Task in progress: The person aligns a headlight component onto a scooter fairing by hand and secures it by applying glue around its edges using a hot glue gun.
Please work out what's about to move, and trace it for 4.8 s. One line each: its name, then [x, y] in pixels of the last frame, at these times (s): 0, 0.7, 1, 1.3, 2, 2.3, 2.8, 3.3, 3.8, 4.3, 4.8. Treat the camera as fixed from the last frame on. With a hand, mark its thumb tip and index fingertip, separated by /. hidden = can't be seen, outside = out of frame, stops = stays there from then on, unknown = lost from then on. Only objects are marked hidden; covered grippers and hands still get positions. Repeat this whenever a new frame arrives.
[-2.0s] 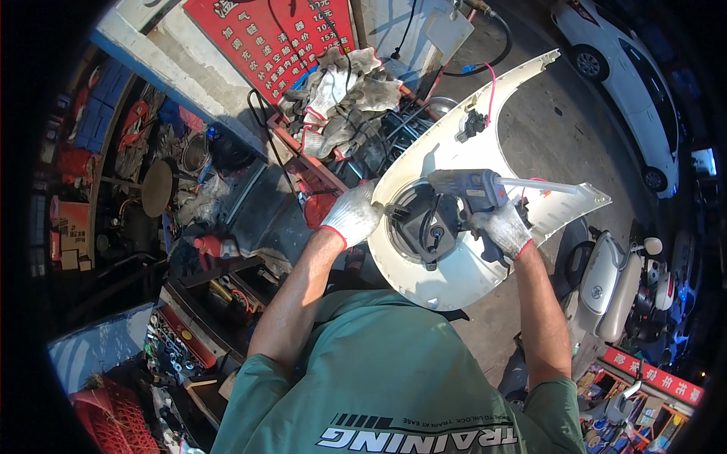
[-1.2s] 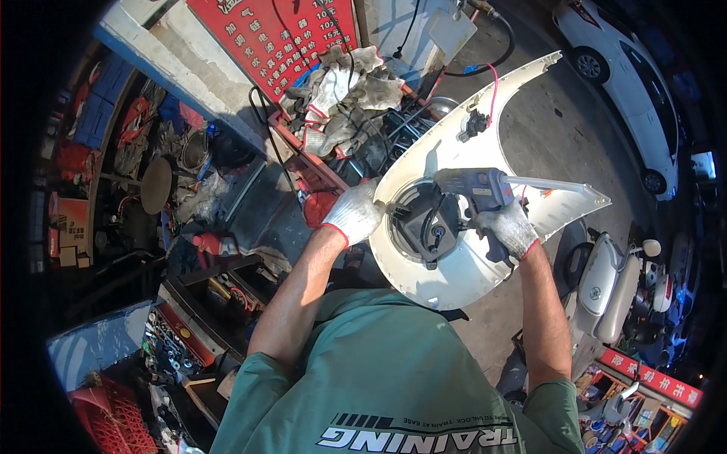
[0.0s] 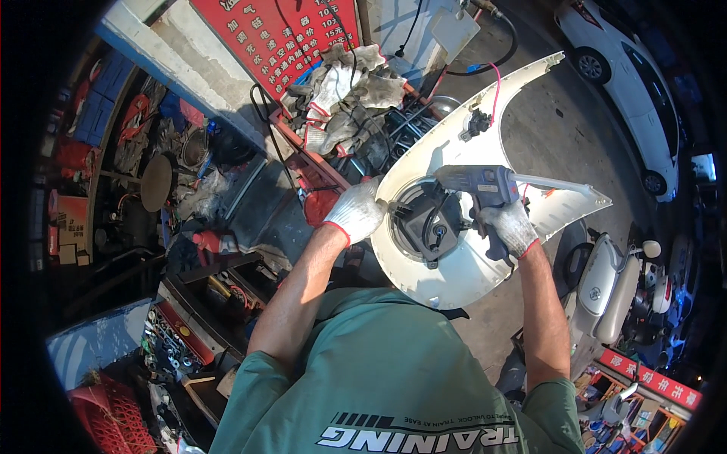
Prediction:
white scooter fairing with headlight: [463, 158] [463, 158] [464, 157] [464, 156] [465, 153] [467, 154] [473, 154] [477, 151] [478, 150] [464, 182] [467, 186]
blue hot glue gun: [488, 184] [487, 185] [488, 184] [486, 185] [489, 183] [494, 184] [496, 188] [504, 194] [512, 199] [517, 205] [518, 209]
right hand: [481, 217]/[478, 208] [480, 219]/[480, 210] [480, 218]/[479, 207] [477, 218]/[477, 206] [476, 214]/[478, 203] [481, 215]/[478, 200] [483, 214]/[475, 203] [489, 216]/[480, 198] [498, 219]/[488, 198] [502, 223]/[491, 201] [504, 229]/[493, 205]

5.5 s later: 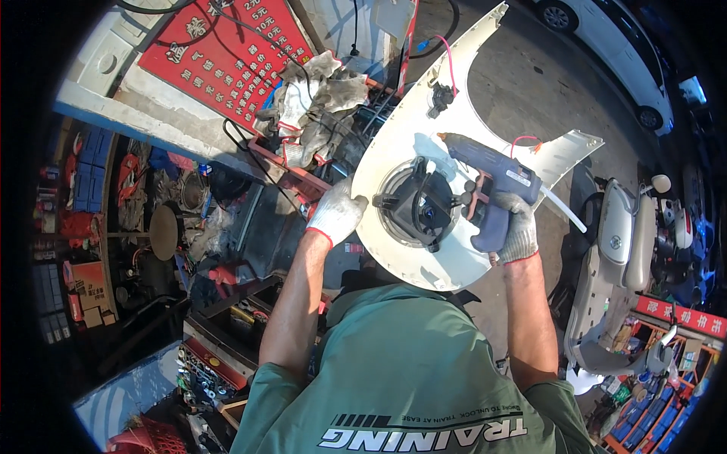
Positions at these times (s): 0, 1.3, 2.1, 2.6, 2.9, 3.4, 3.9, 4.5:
blue hot glue gun: [509, 176] [511, 178] [511, 185] [534, 193] [542, 202] [527, 199] [476, 219] [432, 236]
right hand: [498, 197]/[484, 175] [497, 199]/[490, 187] [497, 218]/[499, 208] [520, 215]/[513, 202] [531, 221]/[524, 203] [524, 224]/[511, 201] [477, 260]/[467, 239] [425, 271]/[425, 241]

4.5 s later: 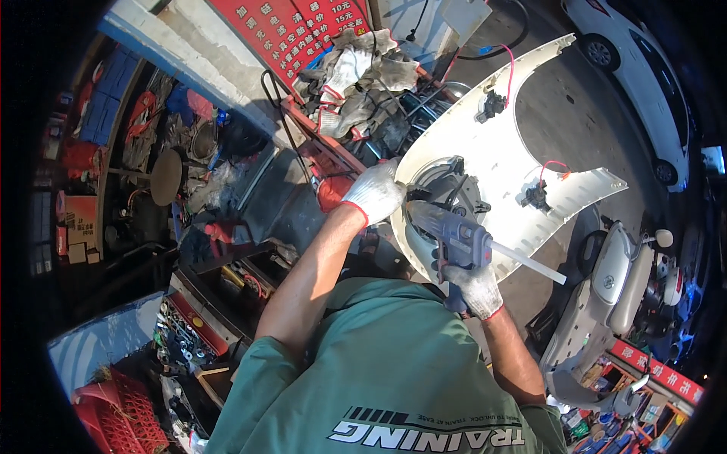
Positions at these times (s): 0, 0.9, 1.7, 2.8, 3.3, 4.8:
right hand: [445, 269]/[451, 240] [443, 263]/[448, 241] [438, 267]/[441, 252] [440, 265]/[443, 243] stops

